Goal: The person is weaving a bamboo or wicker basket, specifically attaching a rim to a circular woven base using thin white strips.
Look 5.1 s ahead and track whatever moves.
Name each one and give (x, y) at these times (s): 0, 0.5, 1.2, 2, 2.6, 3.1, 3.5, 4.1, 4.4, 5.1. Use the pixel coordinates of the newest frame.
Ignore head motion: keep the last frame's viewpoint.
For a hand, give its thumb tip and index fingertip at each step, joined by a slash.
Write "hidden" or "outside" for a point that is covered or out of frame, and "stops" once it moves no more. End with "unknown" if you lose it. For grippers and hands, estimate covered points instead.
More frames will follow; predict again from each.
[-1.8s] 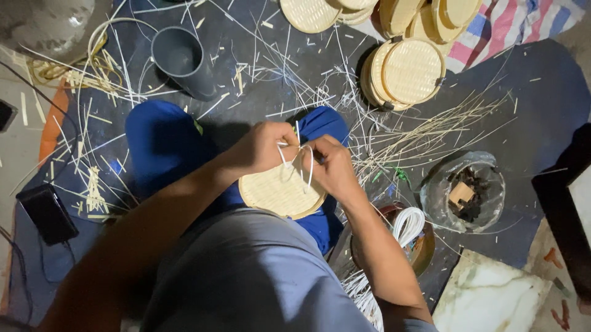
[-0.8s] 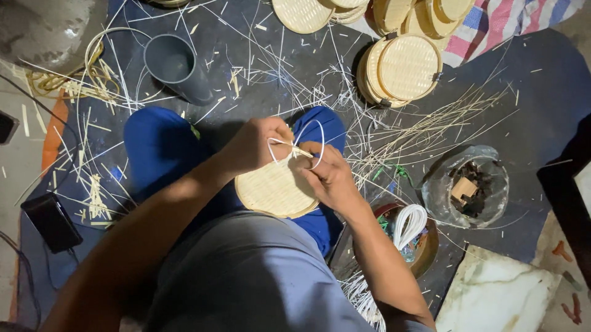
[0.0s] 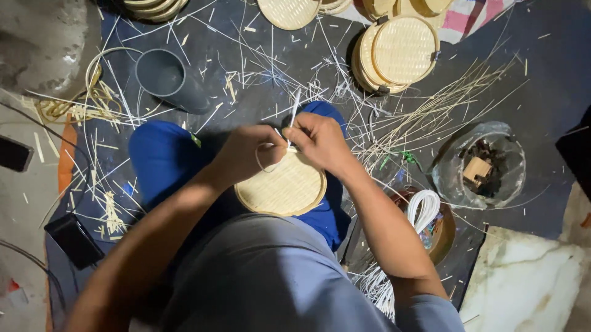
round woven bamboo tray: (281, 182) (281, 182) (272, 185) (269, 187) (268, 187) (287, 192) (311, 188) (290, 175) (290, 175) (278, 148)
thin white binding strip: (293, 120) (291, 120) (287, 132) (255, 145) (237, 170) (300, 120) (341, 202) (305, 120) (322, 111) (326, 212)
left hand: (281, 151)/(281, 149) (284, 153)/(283, 148) (281, 148)/(279, 148) (279, 151)/(278, 151) (276, 150)/(279, 148) (290, 173)/(290, 168) (311, 176)/(313, 172) (299, 199)/(292, 193) (295, 199)/(295, 199) (275, 181)/(266, 185)
right hand: (288, 134)/(298, 139) (284, 133)/(295, 137) (272, 175)/(275, 162) (280, 176)/(278, 165) (286, 177)/(281, 162) (304, 160)/(304, 159) (330, 170)/(329, 168) (311, 189)/(310, 193) (306, 196)/(307, 199) (359, 237)/(358, 235)

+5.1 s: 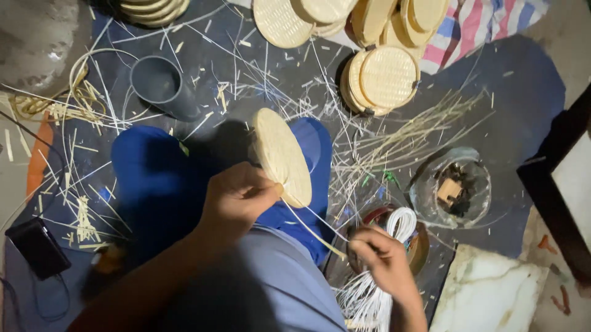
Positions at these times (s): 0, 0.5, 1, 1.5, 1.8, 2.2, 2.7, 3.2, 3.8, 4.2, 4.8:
round woven bamboo tray: (282, 159) (282, 151) (284, 160) (284, 162) (286, 169) (289, 172) (303, 168) (287, 198) (286, 191) (292, 188) (288, 192)
thin white binding strip: (321, 222) (305, 172) (292, 171) (329, 228) (297, 183) (280, 184) (327, 146) (322, 131) (309, 133) (324, 134) (329, 145)
left hand: (277, 191)/(269, 194) (287, 200)/(279, 199) (286, 199)/(279, 197) (271, 185)/(263, 185) (279, 193)/(277, 194) (280, 191)/(279, 187) (296, 162)/(295, 153) (269, 164)/(275, 161) (275, 158)/(284, 150) (284, 164)/(292, 153) (278, 163)/(291, 156)
right hand: (354, 246)/(353, 244) (303, 195)/(301, 192) (298, 200)/(302, 188) (329, 265)/(325, 227) (289, 204)/(300, 198) (290, 212)/(297, 208) (392, 210)/(399, 205) (321, 171)/(316, 165) (311, 178)/(306, 174) (299, 161)/(288, 161) (292, 162)/(282, 160)

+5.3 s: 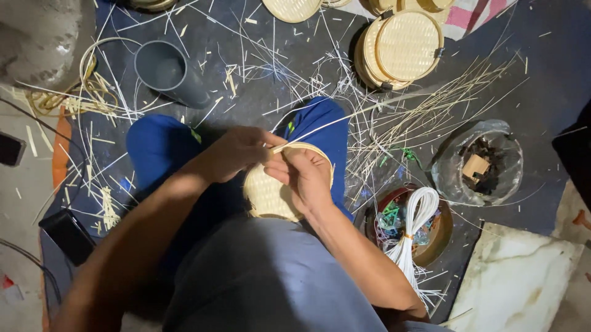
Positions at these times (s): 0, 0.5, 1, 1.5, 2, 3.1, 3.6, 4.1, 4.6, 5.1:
round woven bamboo tray: (285, 183) (284, 183) (283, 183) (281, 181) (278, 184) (272, 212) (255, 204) (258, 209) (268, 197) (282, 197)
thin white binding strip: (332, 122) (333, 137) (300, 142) (293, 142) (288, 143) (286, 152) (397, 147) (289, 225) (425, 201) (553, 178)
left hand: (273, 153)/(285, 146) (275, 156)/(287, 148) (275, 145)/(285, 138) (279, 145)/(282, 142) (279, 144)/(282, 143) (280, 174)/(279, 171) (246, 177)/(245, 171) (250, 194)/(249, 181) (266, 178)/(268, 170) (286, 186)/(287, 173)
right hand: (289, 149)/(273, 145) (292, 152)/(277, 149) (316, 139)/(318, 134) (303, 149)/(301, 147) (297, 147)/(297, 149) (288, 155)/(274, 136) (588, 159)/(588, 159) unknown

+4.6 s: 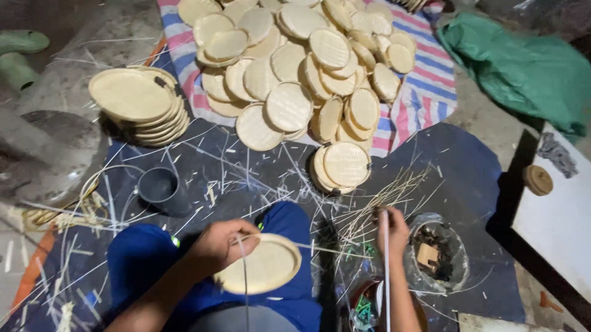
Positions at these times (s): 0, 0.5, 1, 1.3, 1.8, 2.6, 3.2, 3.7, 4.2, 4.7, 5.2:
round woven bamboo tray: (258, 264) (269, 265) (267, 260) (268, 260) (269, 259) (269, 259) (263, 251) (243, 230) (215, 200) (277, 241) (276, 243)
thin white binding strip: (385, 258) (447, 214) (379, 154) (377, 145) (378, 155) (339, 166) (317, 175) (316, 258) (320, 233) (337, 243) (321, 239)
left hand: (256, 245)/(257, 241) (272, 253)/(272, 244) (269, 249)/(270, 239) (272, 249)/(271, 240) (271, 248)/(272, 241) (271, 249)/(272, 238) (264, 235)/(265, 227) (229, 208)/(231, 202) (182, 175)/(180, 168) (274, 245)/(275, 228) (278, 251)/(281, 236)
right hand: (380, 212)/(380, 206) (336, 205)/(333, 205) (289, 225)/(290, 224) (288, 222)/(287, 221) (291, 219)/(291, 216) (282, 225)/(281, 226) (266, 244)/(273, 241) (358, 313)/(346, 301) (503, 243)/(499, 232) (326, 231)/(329, 224) (301, 227)/(301, 225)

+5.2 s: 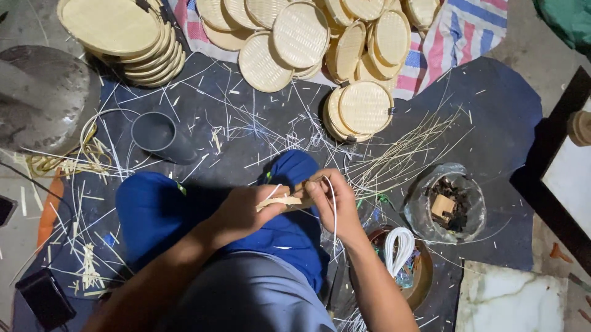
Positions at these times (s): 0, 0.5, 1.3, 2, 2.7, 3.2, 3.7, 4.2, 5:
round woven bamboo tray: (282, 200) (278, 201) (268, 198) (235, 179) (277, 222) (267, 220) (266, 232) stops
thin white binding strip: (331, 198) (318, 210) (318, 204) (302, 188) (322, 227) (285, 177) (271, 193) (285, 190) (272, 196)
left hand: (283, 208)/(287, 192) (285, 208)/(288, 192) (274, 182)/(275, 173) (220, 148)/(221, 144) (292, 210)/(300, 172) (272, 184)/(277, 155) (276, 194)/(276, 189) (275, 194)/(277, 191) (273, 188)/(273, 185)
right hand: (310, 185)/(310, 182) (298, 194)/(299, 190) (273, 194)/(280, 186) unknown

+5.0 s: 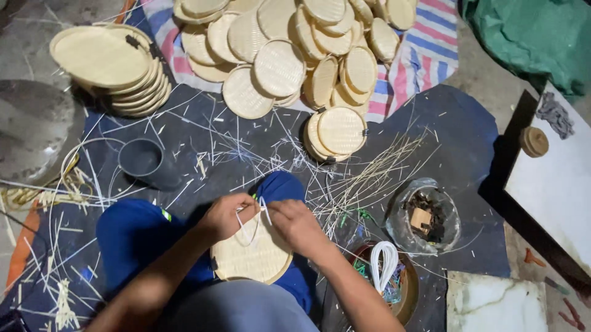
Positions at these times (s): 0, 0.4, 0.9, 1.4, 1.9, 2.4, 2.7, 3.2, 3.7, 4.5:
round woven bamboo tray: (252, 249) (261, 244) (258, 241) (260, 242) (263, 247) (272, 252) (270, 250) (269, 249) (267, 243) (264, 243)
thin white binding strip: (257, 217) (266, 213) (266, 186) (292, 215) (305, 214) (284, 201) (304, 204) (296, 183) (290, 190) (279, 193)
left hand: (257, 209)/(257, 207) (262, 211)/(262, 208) (261, 205)/(265, 202) (261, 209)/(264, 201) (268, 217)/(268, 205) (282, 225)/(278, 203) (277, 223)/(280, 214) (273, 222)/(276, 216) (260, 213)/(266, 208) (260, 212)/(266, 209)
right hand: (276, 222)/(270, 212) (269, 202)/(272, 203) (268, 229)/(267, 217) (298, 216)/(295, 216) (277, 211)/(274, 208) (287, 216)/(286, 217) (350, 195)/(345, 196) (286, 212)/(283, 209) (318, 191)/(318, 191) (277, 211)/(277, 205)

